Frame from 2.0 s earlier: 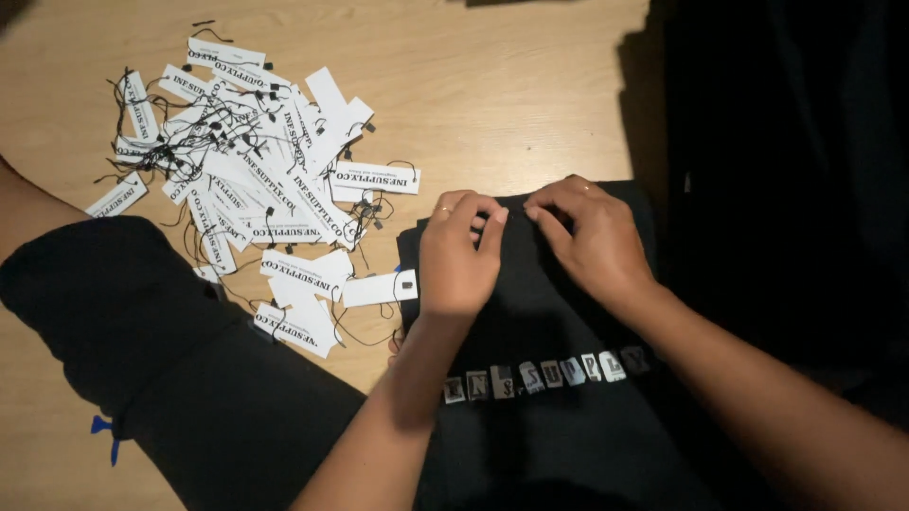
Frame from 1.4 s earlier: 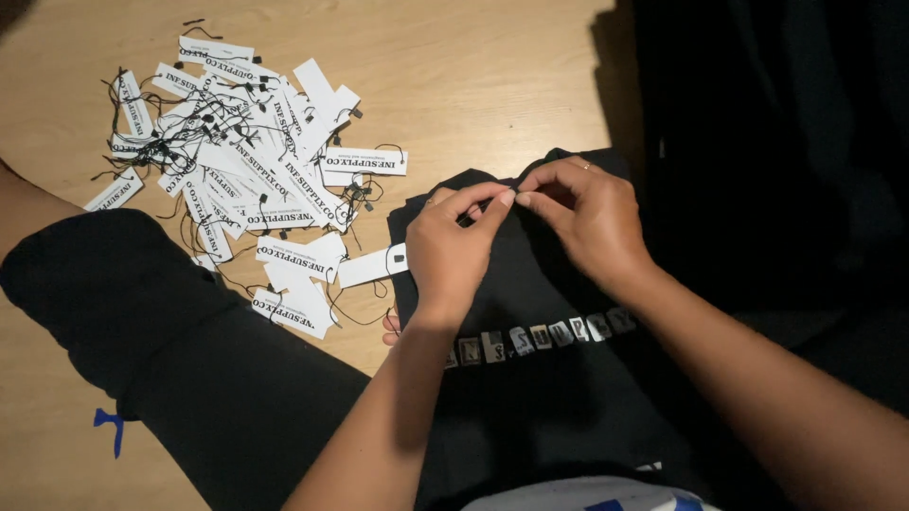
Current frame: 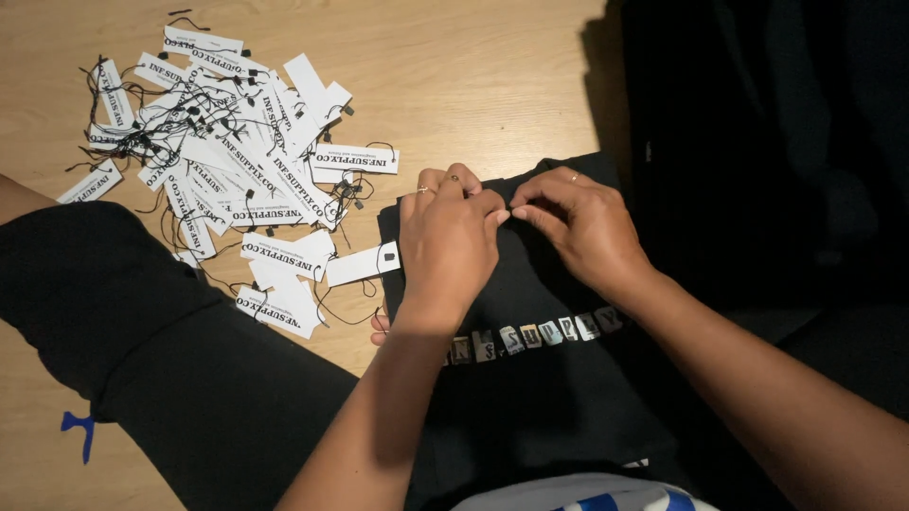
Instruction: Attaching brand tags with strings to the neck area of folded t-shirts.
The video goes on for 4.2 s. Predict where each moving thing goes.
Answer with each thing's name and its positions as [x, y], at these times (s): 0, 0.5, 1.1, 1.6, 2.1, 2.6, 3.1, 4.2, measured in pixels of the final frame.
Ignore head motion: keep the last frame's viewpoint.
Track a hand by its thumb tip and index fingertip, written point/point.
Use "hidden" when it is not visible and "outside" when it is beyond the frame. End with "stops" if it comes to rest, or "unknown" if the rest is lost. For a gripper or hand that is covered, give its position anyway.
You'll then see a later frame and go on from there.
left hand: [499, 211]/[500, 218] [501, 210]/[500, 212] [508, 207]/[509, 212] [497, 198]/[497, 204] [502, 206]/[502, 204] [501, 201]/[503, 198] [507, 202]/[508, 196] [516, 206]/[515, 205]
right hand: [516, 211]/[515, 207] [517, 213]/[516, 206] [519, 207]/[521, 202] [517, 202]/[517, 200] [521, 204]/[517, 199] [520, 204]/[518, 197] [523, 206]/[520, 201] [529, 205]/[533, 197]

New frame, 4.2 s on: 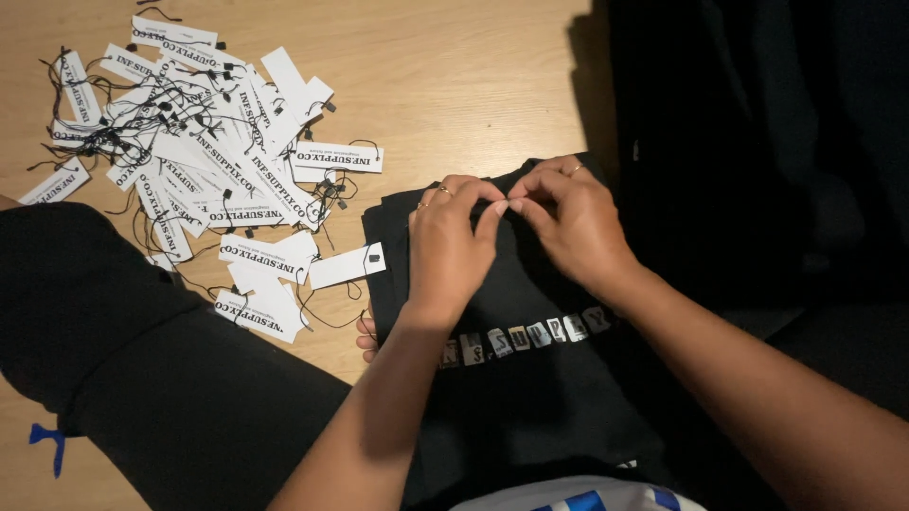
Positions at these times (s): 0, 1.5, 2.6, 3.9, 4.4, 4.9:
white brand tag with black string: [347, 265] [336, 279] [531, 248] [501, 255] [516, 259] [526, 235]
left hand: [501, 206]/[501, 205] [450, 230]/[438, 222] [488, 233]/[474, 256] [500, 221]/[495, 213] [492, 258]/[494, 243] [503, 249]/[503, 242]
right hand: [515, 204]/[518, 197] [546, 169]/[539, 166] [550, 225]/[542, 225] [521, 257]/[517, 263] [540, 262]/[543, 270] [537, 232]/[527, 230]

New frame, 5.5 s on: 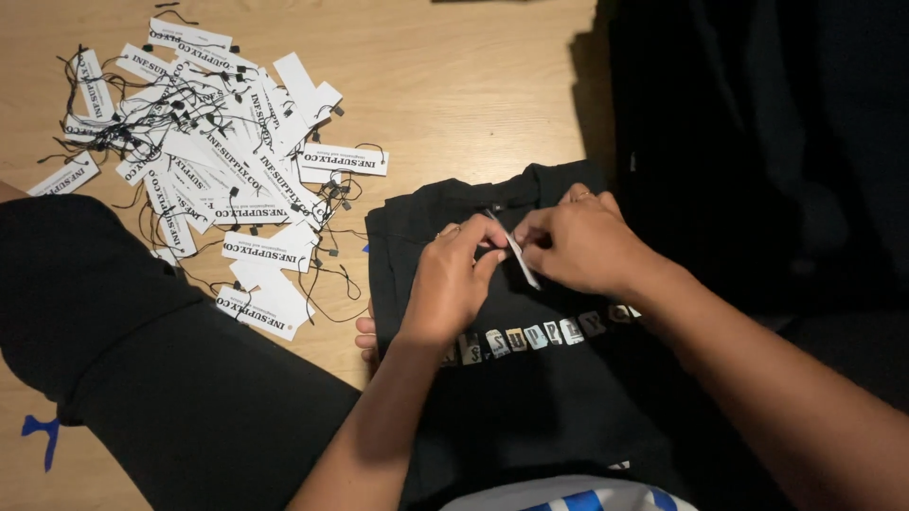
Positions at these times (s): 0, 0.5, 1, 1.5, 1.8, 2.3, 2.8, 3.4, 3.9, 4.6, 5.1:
white brand tag with black string: [516, 251] [522, 239] [518, 235] [514, 183] [526, 181] [511, 184] [502, 187] [496, 188] [497, 182] [473, 161] [469, 171]
left hand: [503, 254]/[502, 244] [517, 269]/[493, 224] [514, 261]/[506, 241] [515, 255]/[511, 223] [503, 262]/[495, 223] [511, 273]/[492, 255] [516, 266]/[494, 256] [513, 265]/[500, 254] [504, 263]/[501, 241] [479, 248]/[451, 186] [478, 249]/[464, 193]
right hand: [529, 252]/[530, 246] [518, 255]/[514, 251] [534, 267]/[536, 255] [532, 279]/[529, 262] [525, 287]/[537, 262] [544, 266]/[539, 246] [526, 222]/[524, 225] [523, 283]/[535, 262] [522, 267]/[524, 250] [489, 218]/[484, 206] [486, 219]/[499, 169]

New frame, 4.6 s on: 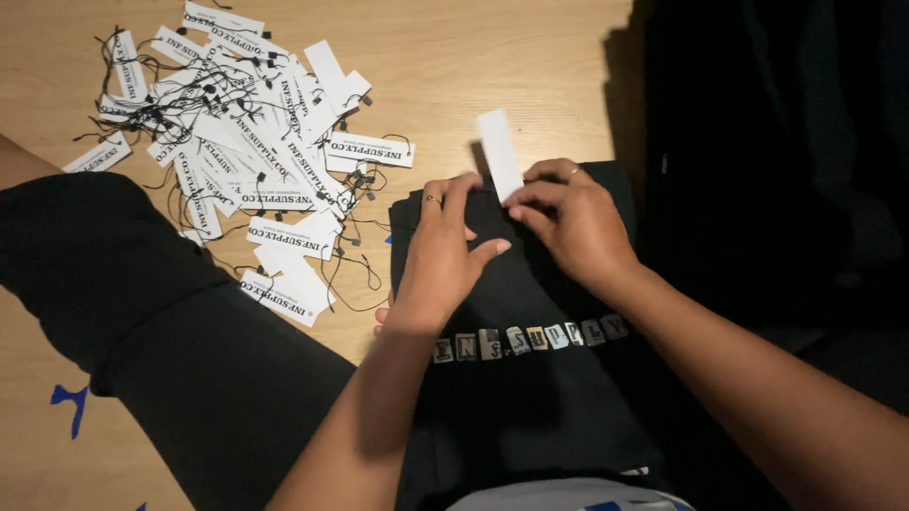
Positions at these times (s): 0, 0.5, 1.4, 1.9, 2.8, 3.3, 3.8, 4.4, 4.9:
white brand tag with black string: [500, 156] [497, 167] [514, 248] [509, 237] [511, 241] [509, 230] [513, 239] [514, 235] [517, 233]
left hand: [503, 245]/[478, 180] [502, 245]/[489, 189] [522, 263]/[531, 220] [516, 250]/[513, 199] [534, 286]/[512, 205] [526, 245]/[515, 199] [511, 243]/[518, 200] [511, 243]/[517, 196] [520, 237]/[515, 193]
right hand: [514, 214]/[509, 202] [511, 215]/[527, 165] [553, 235]/[545, 197] [550, 255]/[533, 220] [548, 270]/[523, 217] [547, 271]/[523, 217] [523, 258]/[523, 247] [524, 247]/[528, 260] [528, 250]/[537, 257]

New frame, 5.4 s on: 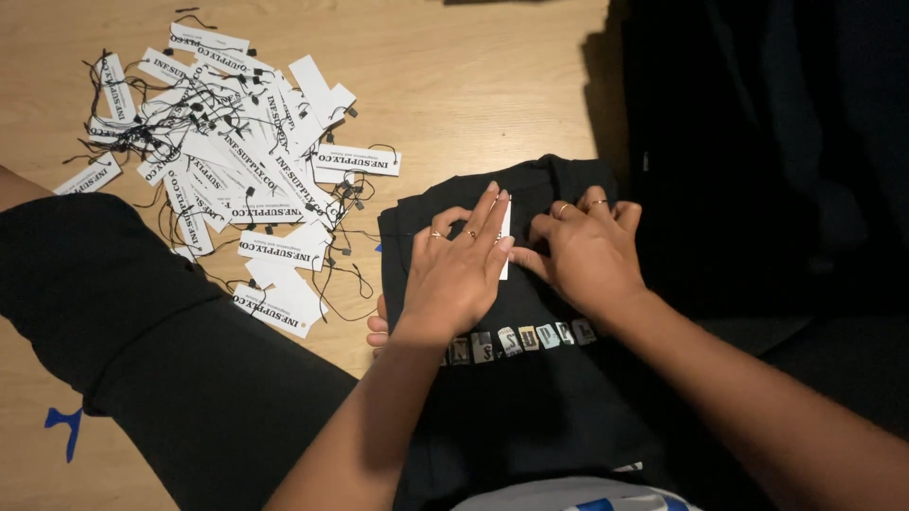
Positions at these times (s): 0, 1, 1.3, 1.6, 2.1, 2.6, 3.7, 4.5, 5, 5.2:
white brand tag with black string: [506, 236] [503, 236] [496, 233] [496, 233] [496, 233] [496, 233] [496, 233] [496, 233] [499, 222] [496, 217]
left hand: [504, 241]/[502, 198] [508, 247]/[501, 185] [509, 241]/[488, 184] [441, 222]/[429, 167] [412, 227]/[395, 214] [410, 204]/[397, 207] [361, 213]/[319, 204] [471, 231]/[471, 176] [507, 261]/[497, 206] [508, 243]/[497, 205]
right hand: [516, 256]/[542, 246] [528, 237]/[543, 187] [527, 222]/[548, 167] [570, 207]/[597, 149] [580, 217]/[585, 169] [568, 256]/[548, 194] [568, 253]/[547, 197] [521, 265]/[514, 208] [523, 265]/[516, 214] [520, 264]/[508, 207]

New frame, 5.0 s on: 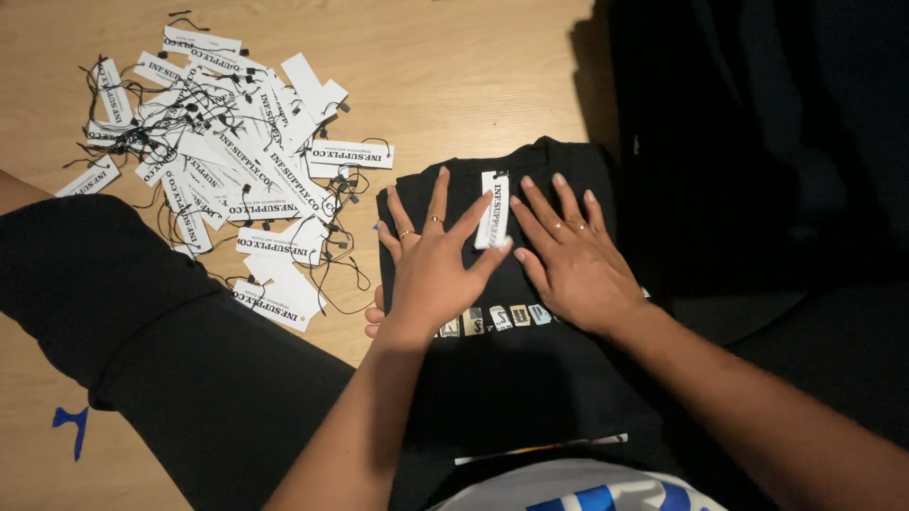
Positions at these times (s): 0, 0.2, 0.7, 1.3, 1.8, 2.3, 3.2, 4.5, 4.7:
left hand: [502, 250]/[491, 196] [502, 231]/[490, 195] [497, 224]/[490, 197] [510, 227]/[491, 198] [491, 229]/[491, 197] [499, 236]/[486, 194] [489, 230]/[484, 195] [424, 215]/[397, 217] [412, 204]/[387, 196]
right hand: [518, 254]/[510, 204] [516, 253]/[502, 197] [520, 253]/[511, 200] [522, 256]/[505, 227] [504, 243]/[509, 232] [526, 249]/[531, 200] [526, 258]/[519, 206] [578, 203]/[621, 163] [564, 200]/[597, 160]

